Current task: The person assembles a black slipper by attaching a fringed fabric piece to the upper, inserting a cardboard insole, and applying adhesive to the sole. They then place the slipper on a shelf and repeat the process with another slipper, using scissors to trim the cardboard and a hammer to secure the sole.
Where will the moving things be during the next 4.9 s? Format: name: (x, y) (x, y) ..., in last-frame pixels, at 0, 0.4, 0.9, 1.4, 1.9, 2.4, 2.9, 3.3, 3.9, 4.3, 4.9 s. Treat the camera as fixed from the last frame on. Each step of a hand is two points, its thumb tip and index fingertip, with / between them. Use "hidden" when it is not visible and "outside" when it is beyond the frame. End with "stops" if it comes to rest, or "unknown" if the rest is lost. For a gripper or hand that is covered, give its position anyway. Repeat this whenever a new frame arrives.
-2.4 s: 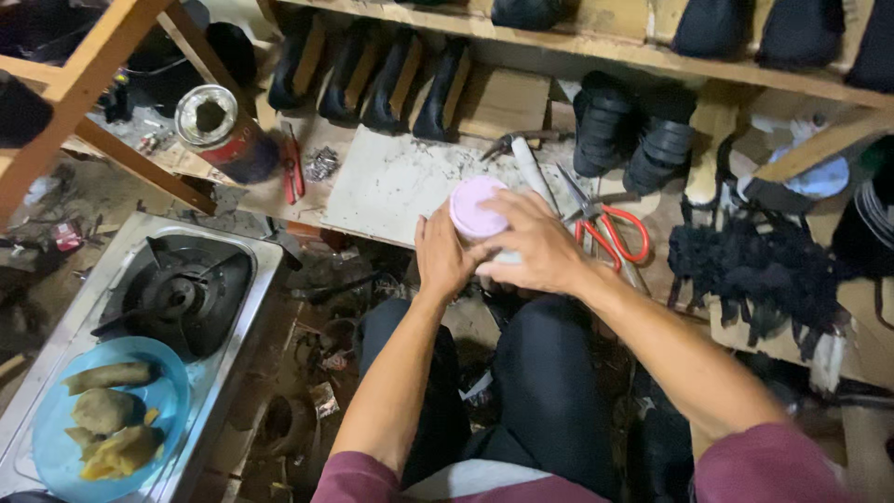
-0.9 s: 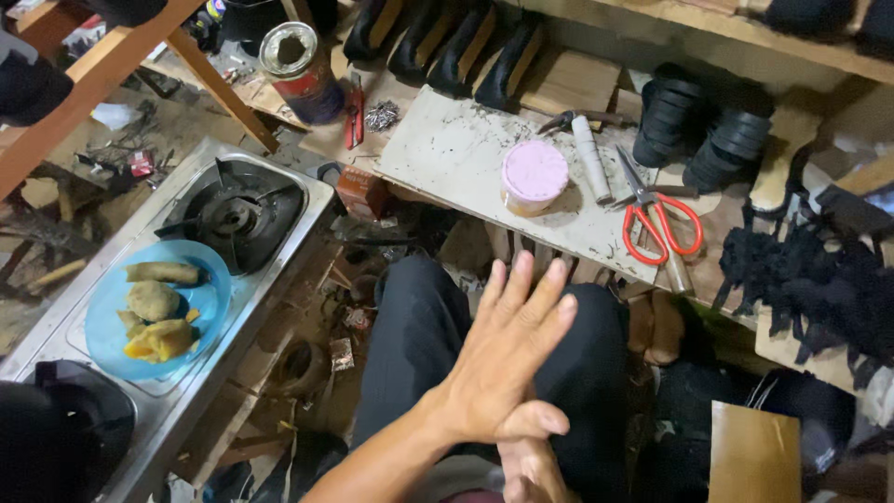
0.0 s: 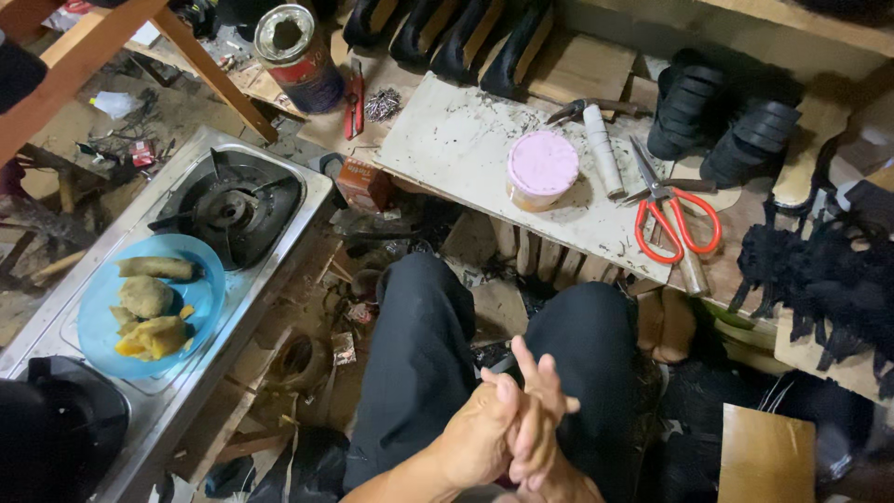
left hand: (507, 384)/(523, 449) (519, 408)/(550, 386) (484, 382)/(518, 387) (457, 372)/(489, 408) (470, 373)/(468, 376) (520, 333)/(526, 276) (501, 328)/(484, 262) (448, 340)/(450, 320) (450, 371)/(450, 354) (464, 389)/(469, 369) outside/(632, 486)
right hand: (522, 396)/(505, 363) (549, 420)/(536, 354) (500, 470)/(509, 364) (462, 490)/(463, 381) (452, 442)/(475, 369) (531, 376)/(532, 301) (494, 412)/(482, 355) (453, 469)/(453, 457) outside outside outside

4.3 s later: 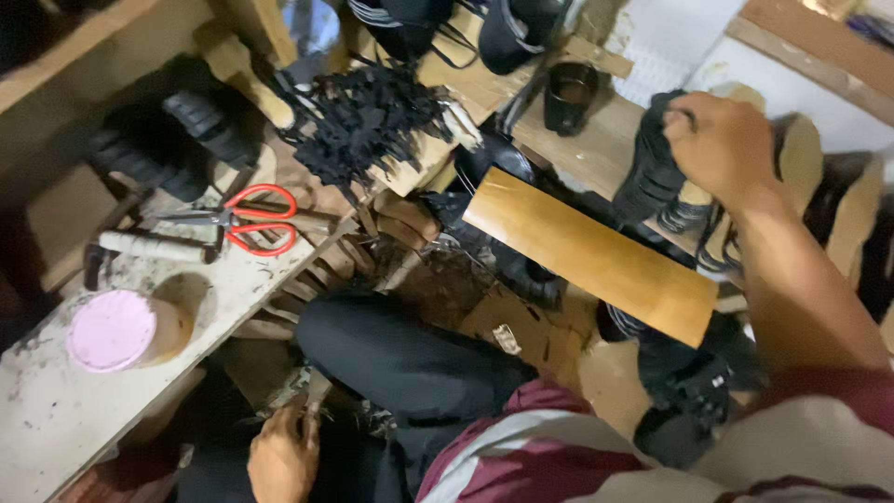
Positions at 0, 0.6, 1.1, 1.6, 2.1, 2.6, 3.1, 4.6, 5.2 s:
black rubber sole: (658, 137) (390, 300) (376, 305) (393, 304) (607, 142) (609, 127) hidden hidden hidden
left hand: (313, 404)/(302, 392) (376, 330)/(373, 300) (370, 332)/(366, 303) (393, 335)/(390, 303) (272, 391)/(278, 369) (309, 358)/(312, 346) (221, 365)/(221, 356) (108, 282)/(160, 231) (107, 292)/(174, 228)
right hand: (665, 118)/(667, 108) (473, 331)/(452, 284) (462, 328)/(437, 294) (460, 350)/(423, 317) (597, 180)/(608, 137) (574, 112)/(594, 88) (207, 86)/(205, 53) (262, 292)/(235, 257) (272, 288)/(249, 263)

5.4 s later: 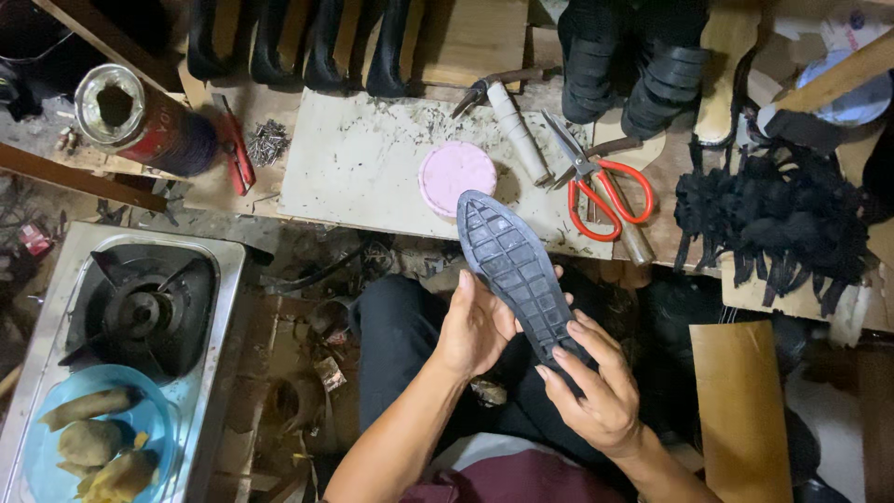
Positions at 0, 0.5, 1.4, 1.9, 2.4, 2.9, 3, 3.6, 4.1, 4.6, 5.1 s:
black rubber sole: (522, 281) (559, 281) (535, 313) (524, 315) (535, 333) (567, 371) (570, 375) (565, 368) (552, 460) (547, 457) (528, 494)
black slipper upper on wooden last: (397, 45) (397, 45) (403, 8) (405, 50) (395, 233) (526, 418) (526, 417) (501, 412) (495, 406) (504, 418) (517, 443)
left hand: (459, 270)/(536, 253) (545, 310)/(561, 283) (438, 8)/outside (431, 21)/outside (402, 266)/(357, 201) (505, 397)/(507, 379) (505, 384)/(507, 385) (497, 376)/(496, 350) (469, 394)/(494, 364) (480, 401)/(509, 382) (470, 438)/(504, 420)
right hand: (544, 365)/(559, 349) (559, 328)/(577, 292) (540, 330)/(546, 296) (529, 329)/(538, 299) (541, 335)/(540, 302) (554, 399)/(571, 346) (554, 405)/(571, 351) (570, 387)/(580, 346) (571, 466)/(563, 453) (560, 462)/(551, 450) outside/(543, 490)

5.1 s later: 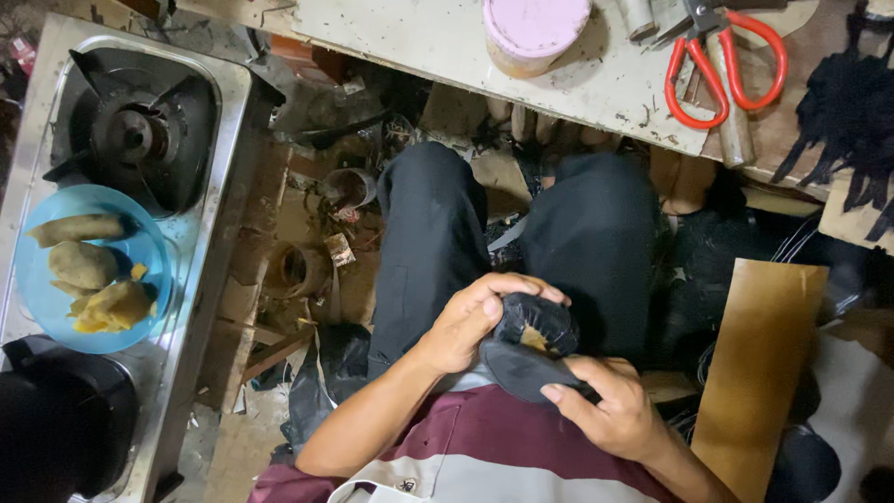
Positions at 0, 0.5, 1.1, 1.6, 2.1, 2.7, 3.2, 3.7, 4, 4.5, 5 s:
black rubber sole: (538, 376) (558, 360) (561, 348) (555, 352) (525, 354) (507, 362) (496, 372) (505, 347) (514, 350) (539, 320) (530, 289)
black slipper upper on wooden last: (535, 326) (521, 305) (532, 294) (540, 294) (534, 311) (522, 325) (516, 338) (511, 314) (521, 316) (529, 290) (540, 221)
left hand: (492, 304)/(534, 293) (494, 289)/(536, 274) (514, 282)/(554, 256) (531, 310)/(538, 259) (494, 313)/(509, 281) (478, 333)/(481, 310) (449, 345)/(437, 324) (451, 338)/(447, 303) (483, 346)/(481, 309) (500, 327)/(493, 288) (528, 262)/(518, 233)
right hand: (550, 390)/(556, 374) (570, 378)/(567, 366) (571, 361)/(567, 348) (564, 366)/(559, 353) (533, 374)/(535, 365) (515, 374)/(521, 370) (554, 401)/(555, 375) (558, 354)/(562, 331) (551, 353)/(561, 330) (576, 315)/(595, 266) (563, 269)/(570, 239)

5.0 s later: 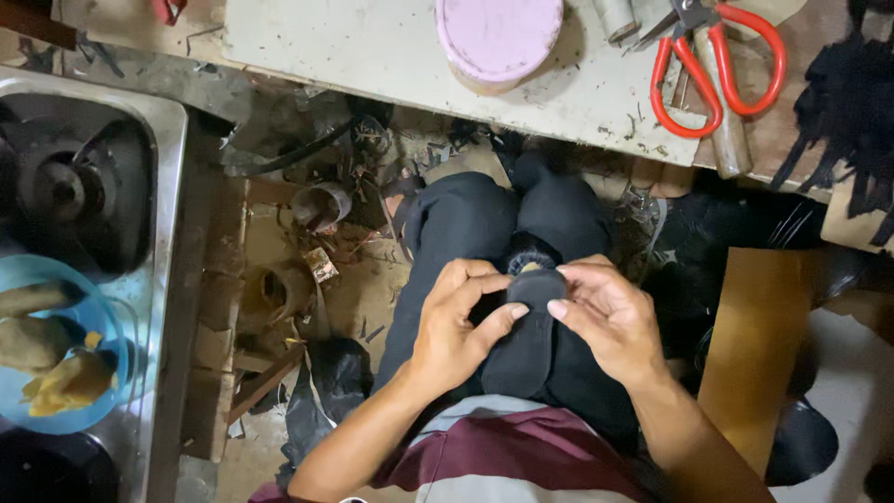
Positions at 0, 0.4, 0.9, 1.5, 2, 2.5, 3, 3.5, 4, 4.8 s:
black rubber sole: (524, 340) (524, 317) (524, 326) (541, 406) (467, 447) (464, 457) (466, 457) (491, 444) (515, 444) (521, 470)
black slipper upper on wooden last: (529, 263) (530, 242) (534, 255) (524, 358) (480, 410) (465, 422) (465, 422) (500, 419) (520, 421) (527, 442)
left hand: (519, 315)/(506, 283) (519, 292)/(504, 272) (518, 307)/(521, 248) (528, 407)/(501, 363) (473, 454)/(460, 412) (443, 469)/(427, 434) (457, 461)/(435, 449) (491, 459)/(495, 406) (501, 452)/(507, 396) (489, 483)/(518, 422)
right hand: (558, 310)/(563, 277) (548, 291)/(557, 259) (551, 302)/(557, 269) (555, 394)/(570, 377) (491, 453)/(488, 445) (504, 458)/(498, 447) (495, 450)/(490, 441) (520, 437)/(526, 422) (530, 438)/(538, 402) (559, 457)/(573, 450)

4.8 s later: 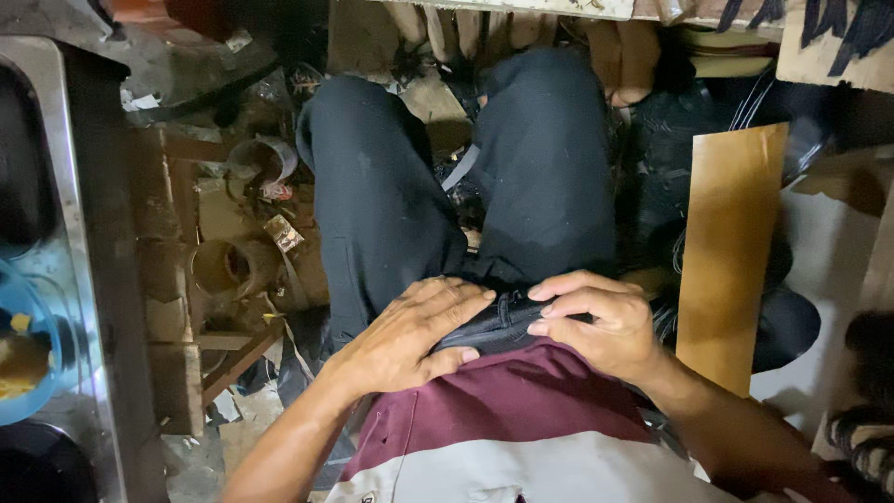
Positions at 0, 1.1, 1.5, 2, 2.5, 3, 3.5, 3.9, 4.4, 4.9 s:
black rubber sole: (500, 341) (494, 335) (461, 230) (445, 238) (409, 293) (429, 269) (483, 232) (511, 242) (511, 218) (504, 218)
black slipper upper on wooden last: (503, 313) (500, 306) (512, 240) (479, 227) (452, 290) (425, 277) (456, 245) (480, 253) (478, 230) (471, 229)
hammer with white-wrapped handle: outside outside outside outside outside outside outside (590, 280) (576, 253) (579, 226)
left hand: (469, 359)/(490, 292) (467, 352)/(485, 284) (437, 252)/(427, 150) (468, 216)/(392, 96) (368, 207)/(395, 140) (343, 165)/(392, 138) (408, 131)/(438, 127) (452, 135)/(462, 129) (468, 116)/(465, 112) (467, 116)/(462, 111)
right hand: (539, 324)/(552, 312) (527, 318)/(531, 285) (531, 294)/(494, 190) (493, 295)/(501, 228) (481, 280)/(460, 235) outside outside (565, 254)/(547, 222) (528, 231)/(530, 210) (541, 199)/(529, 185)

